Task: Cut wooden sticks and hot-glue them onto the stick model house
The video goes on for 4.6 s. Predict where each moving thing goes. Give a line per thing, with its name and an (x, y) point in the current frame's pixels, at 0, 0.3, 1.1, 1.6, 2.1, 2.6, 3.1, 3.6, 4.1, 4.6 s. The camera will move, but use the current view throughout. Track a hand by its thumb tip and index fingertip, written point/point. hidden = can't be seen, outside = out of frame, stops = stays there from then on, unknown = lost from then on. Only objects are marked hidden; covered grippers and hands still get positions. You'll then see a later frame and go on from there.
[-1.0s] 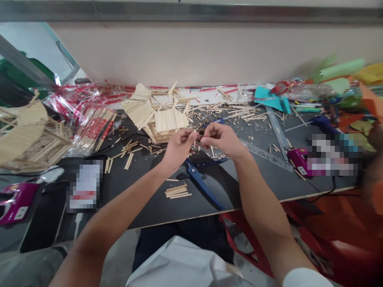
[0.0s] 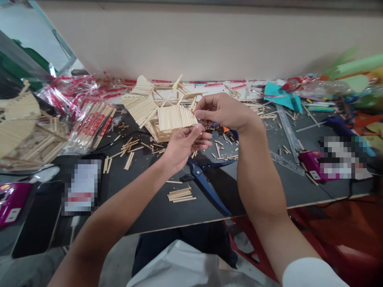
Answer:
short wooden stick: (197, 122) (197, 122) (198, 125) (196, 120) (210, 144) (184, 151) stops
left hand: (202, 124)/(206, 132) (201, 124)/(206, 132) (198, 126)/(204, 131) (198, 126)/(198, 133) (211, 147)/(206, 156) (184, 153)/(182, 162) (185, 155)/(185, 162) (184, 153)/(182, 163) stops
right hand: (192, 117)/(198, 118) (191, 118)/(197, 118) (191, 117)/(197, 117) (191, 118)/(198, 116) (211, 139)/(213, 140) (183, 151)/(185, 152) stops

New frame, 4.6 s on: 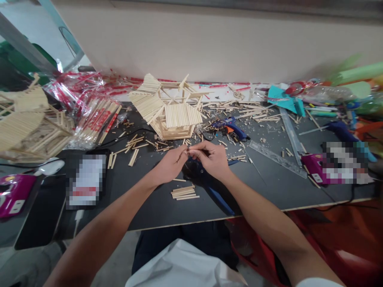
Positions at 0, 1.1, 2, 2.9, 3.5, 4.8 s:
short wooden stick: (189, 150) (188, 149) (190, 148) (182, 144) (182, 145) (184, 148)
longer wooden stick: (184, 188) (184, 188) (184, 188) (180, 190) (175, 109) (169, 119)
left hand: (189, 151)/(186, 160) (189, 151)/(186, 160) (191, 148)/(186, 158) (183, 144)/(181, 152) (184, 145)/(181, 153) (186, 147)/(181, 156)
right hand: (190, 150)/(189, 152) (190, 149)/(189, 150) (192, 147)/(191, 147) (185, 185)/(185, 189) (172, 118)/(172, 103) (174, 139)/(162, 115)

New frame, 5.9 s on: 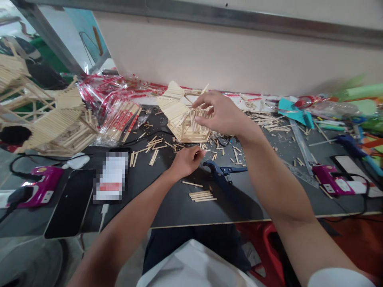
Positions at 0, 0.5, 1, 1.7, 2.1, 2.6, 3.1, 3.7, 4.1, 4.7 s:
longer wooden stick: (193, 119) (176, 116) (176, 115) (181, 111) (180, 111) (179, 111) (180, 105) (180, 109) (179, 110) (219, 115)
right hand: (194, 120)/(191, 110) (182, 111)/(177, 112) (182, 112)/(177, 112) (188, 106)/(183, 110) (186, 106)/(182, 108) (183, 107)/(182, 110) (184, 102)/(183, 103) (185, 106)/(182, 108) (186, 105)/(182, 107) (220, 114)/(218, 115)

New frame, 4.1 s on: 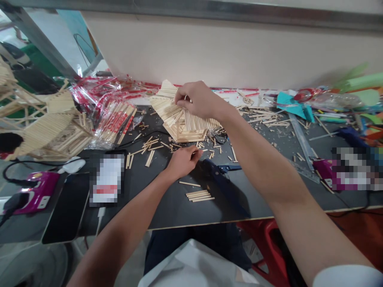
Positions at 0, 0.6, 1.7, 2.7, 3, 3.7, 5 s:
blue pipe cutter: (220, 178) (220, 178) (226, 179) (220, 165) (220, 165) (217, 163) (226, 182)
longer wooden stick: (172, 109) (210, 113) (202, 178) stops
left hand: (202, 152)/(197, 158) (197, 146)/(200, 152) (202, 145)/(201, 150) (202, 152)/(203, 160) (201, 152)/(202, 160) (202, 151)/(202, 161) (199, 151)/(201, 148)
right hand: (179, 104)/(175, 107) (213, 112)/(210, 113) (234, 189)/(232, 170) (226, 174)/(219, 173) (225, 175)/(219, 173) (220, 167)/(222, 180) (228, 189)/(241, 171)

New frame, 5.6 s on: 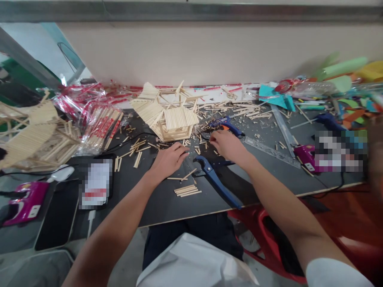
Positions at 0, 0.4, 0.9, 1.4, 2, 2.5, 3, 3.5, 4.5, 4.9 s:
blue hot glue gun: (225, 124) (225, 124) (225, 124) (225, 124) (224, 122) (233, 109) (227, 89) (219, 94) (219, 92) (221, 90)
short wooden stick: (210, 140) (206, 118) (199, 116) stops
left hand: (187, 154)/(189, 150) (189, 143)/(191, 137) (205, 125)/(201, 117) (202, 122)/(200, 117) (199, 122)/(199, 118) (199, 121)/(199, 118) (192, 114)/(192, 108) (192, 116)/(193, 110) (194, 118)/(196, 112) (198, 121)/(199, 114)
right hand: (212, 142)/(210, 142) (203, 119)/(210, 116) (196, 116)/(205, 113) (202, 107)/(209, 113) (219, 131)/(231, 131) (231, 119)/(236, 120) (225, 104)/(232, 101) (218, 106)/(220, 100) (219, 105)/(220, 100) (220, 102)/(220, 95)

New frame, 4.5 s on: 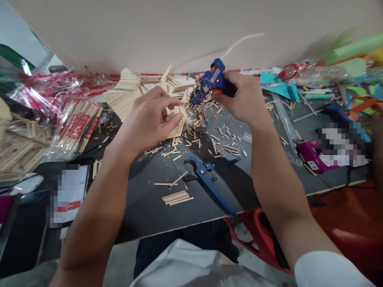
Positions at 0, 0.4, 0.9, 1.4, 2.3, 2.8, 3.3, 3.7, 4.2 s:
blue hot glue gun: (212, 81) (214, 77) (220, 75) (223, 81) (221, 86) (223, 93) (221, 116) (227, 117) (229, 121)
left hand: (180, 115)/(183, 107) (185, 118)/(187, 110) (191, 119)/(188, 111) (189, 120)/(186, 113) (188, 120)/(186, 111) (158, 113)/(155, 101) (148, 120)/(147, 119) (174, 172)/(170, 174) (182, 175)/(174, 176)
right hand: (211, 96)/(213, 90) (213, 94)/(214, 85) (218, 92)/(219, 85) (221, 97)/(227, 94) (220, 101)/(228, 98) (221, 107)/(229, 105) (217, 126)/(225, 124) (224, 125)/(231, 124) (227, 122)/(235, 117)

